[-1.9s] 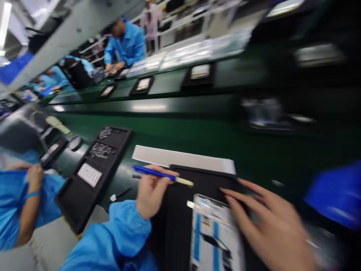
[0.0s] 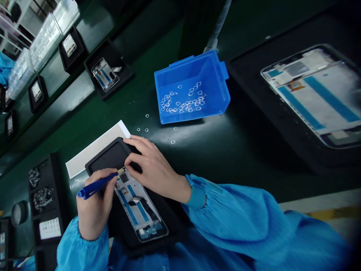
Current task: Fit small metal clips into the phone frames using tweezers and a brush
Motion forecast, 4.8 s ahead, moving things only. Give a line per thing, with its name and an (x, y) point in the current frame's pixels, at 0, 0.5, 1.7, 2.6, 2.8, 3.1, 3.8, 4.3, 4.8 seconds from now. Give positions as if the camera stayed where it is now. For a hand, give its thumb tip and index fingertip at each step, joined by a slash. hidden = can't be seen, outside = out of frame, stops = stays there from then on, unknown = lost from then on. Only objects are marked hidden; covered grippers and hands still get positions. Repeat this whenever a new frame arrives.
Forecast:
blue pen tool with cream tip: (102, 183) (98, 189) (97, 190) (88, 190) (92, 190) (95, 189) (103, 195) (95, 195) (96, 195)
left hand: (114, 176)/(113, 171) (112, 181)/(107, 178) (112, 180)/(107, 178) (107, 181)/(100, 179) (110, 182)/(104, 178) (111, 181)/(105, 177) (117, 182)/(116, 181) (112, 183)/(108, 183) (113, 183)/(110, 184)

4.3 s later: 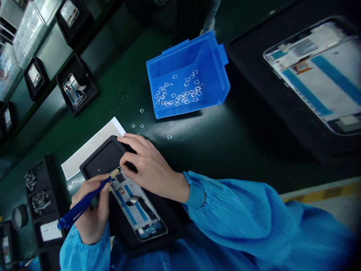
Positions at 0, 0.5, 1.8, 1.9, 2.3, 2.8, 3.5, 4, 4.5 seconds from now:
blue pen tool with cream tip: (89, 199) (90, 200) (96, 211) (98, 210) (96, 197) (95, 184) (90, 188) (95, 180) outside
left hand: (107, 185)/(101, 186) (108, 185)/(103, 187) (112, 186)/(109, 195) (112, 186)/(110, 193) (112, 180)/(109, 181) (109, 176)/(104, 174) (102, 181)/(96, 180) (106, 177)/(104, 174) (27, 186)/(16, 183)

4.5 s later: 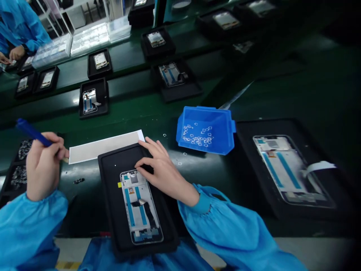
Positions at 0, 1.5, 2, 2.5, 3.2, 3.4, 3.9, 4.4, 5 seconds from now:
blue pen tool with cream tip: (41, 139) (104, 108) (120, 144) (117, 212) (127, 203) (126, 203) (126, 203) (126, 203) (108, 193)
black foam tray with phone frame: (94, 99) (144, 113) (211, 136) (309, 170) stops
left hand: (64, 145)/(58, 139) (121, 116)/(115, 108) (147, 159)/(143, 143) (116, 204)/(120, 192) (120, 194)/(124, 184) (121, 193)/(124, 183) (120, 194)/(125, 183) (118, 194)/(125, 183) (115, 189)/(122, 186)
right hand: (139, 167)/(136, 170) (231, 156)/(222, 126) unknown

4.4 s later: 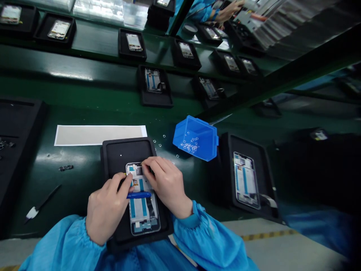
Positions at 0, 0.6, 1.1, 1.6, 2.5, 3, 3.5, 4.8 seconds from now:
blue pen tool with cream tip: (134, 195) (119, 184) (122, 176) (109, 175) (113, 179) (122, 190) (83, 221) (128, 162)
left hand: (127, 186)/(131, 175) (129, 180)/(135, 177) (140, 180)/(138, 174) (128, 176)/(129, 176) (135, 184)/(133, 186) (141, 190)/(145, 193) (97, 227)/(125, 188) (138, 164)/(135, 158)
right hand: (145, 163)/(142, 166) (145, 170)/(144, 174) (148, 176)/(144, 179) (152, 188)/(141, 184) (146, 185)/(139, 185) (150, 200)/(140, 193) (157, 179)/(146, 183) (159, 160)/(162, 140)

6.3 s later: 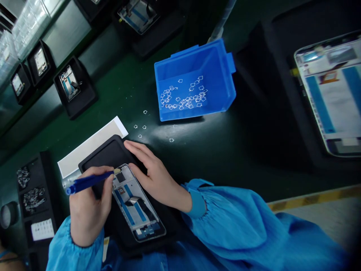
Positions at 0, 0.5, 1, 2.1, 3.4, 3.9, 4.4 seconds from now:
blue pen tool with cream tip: (93, 181) (101, 182) (80, 201) (115, 198) hidden hidden (46, 173)
black foam tray with phone frame: (75, 87) (75, 87) (75, 87) (75, 87) hidden hidden (153, 148)
black foam tray with phone frame: (145, 23) (145, 23) (145, 23) (145, 23) (108, 45) (100, 62) outside
left hand: (110, 176)/(105, 171) (114, 175)/(111, 171) (83, 197)/(89, 194) (103, 195)/(110, 186) unknown
right hand: (131, 162)/(120, 141) (131, 163)/(119, 145) (125, 168)/(119, 168) (126, 172)/(117, 176) (114, 32)/(121, 22) (115, 20)/(123, 12) unknown

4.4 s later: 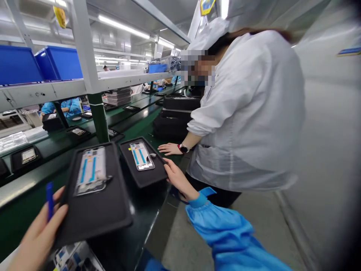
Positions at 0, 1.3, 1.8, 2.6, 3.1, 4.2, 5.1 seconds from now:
blue pen tool with cream tip: (50, 202) outside outside outside outside stops
black foam tray with phone frame: (94, 190) (145, 163) stops
left hand: (62, 199)/(60, 189) outside outside outside outside stops
right hand: (164, 164)/(159, 159) outside (85, 234)/(73, 242) (77, 235)/(72, 240) (76, 235)/(75, 241) (71, 238)/(74, 242) (70, 239)/(73, 243)

